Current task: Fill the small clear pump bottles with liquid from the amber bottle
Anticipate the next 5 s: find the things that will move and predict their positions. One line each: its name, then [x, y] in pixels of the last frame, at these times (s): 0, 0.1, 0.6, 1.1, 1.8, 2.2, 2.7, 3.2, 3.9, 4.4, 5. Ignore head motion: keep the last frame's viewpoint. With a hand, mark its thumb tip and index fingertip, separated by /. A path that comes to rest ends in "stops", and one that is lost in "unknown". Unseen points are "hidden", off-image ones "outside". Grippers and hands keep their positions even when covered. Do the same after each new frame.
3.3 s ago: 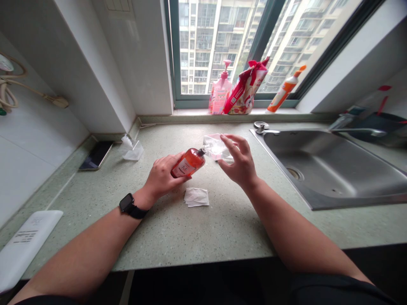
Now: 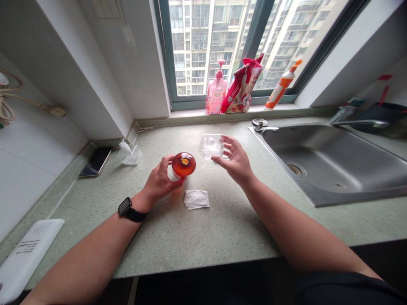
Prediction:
small clear square bottle without pump: [212, 147] [211, 146] [211, 148] [212, 138] [209, 130] [204, 143] [206, 145] [207, 144] stops
right hand: [211, 159]/[219, 138] [211, 159]/[219, 138] [211, 157]/[217, 141] [212, 147]/[215, 130] [213, 142]/[213, 123] [211, 154]/[206, 135] [210, 156]/[203, 137] [211, 155]/[201, 136] [214, 153]/[199, 133] stops

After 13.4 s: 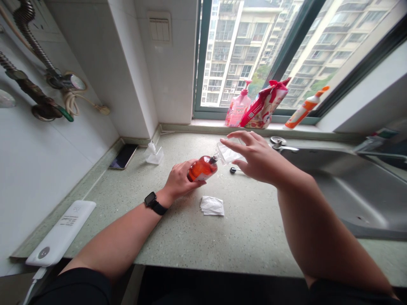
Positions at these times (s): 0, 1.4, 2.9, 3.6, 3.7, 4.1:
small clear square bottle without pump: [229, 151] [226, 148] [223, 148] [220, 148] [219, 148] [215, 148]
right hand: [234, 158]/[217, 142] [230, 156]/[214, 140] [228, 156]/[212, 142] [226, 155]/[208, 143] [226, 155]/[206, 143] [222, 155]/[202, 143]

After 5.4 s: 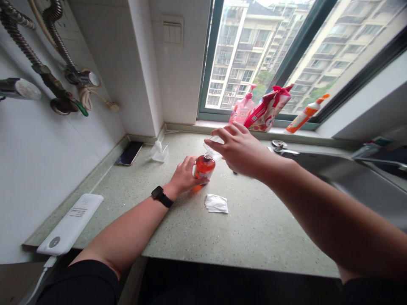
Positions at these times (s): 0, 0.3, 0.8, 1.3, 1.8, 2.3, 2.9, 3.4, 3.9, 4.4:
left hand: [210, 181]/[202, 160] [211, 179]/[202, 159] [208, 173]/[199, 156] [208, 176]/[200, 155] [210, 179]/[203, 160] stops
right hand: [224, 152]/[203, 143] [223, 151]/[203, 145] [221, 149]/[203, 146] [220, 148]/[202, 147] [218, 148]/[201, 149] [216, 150]/[199, 150] stops

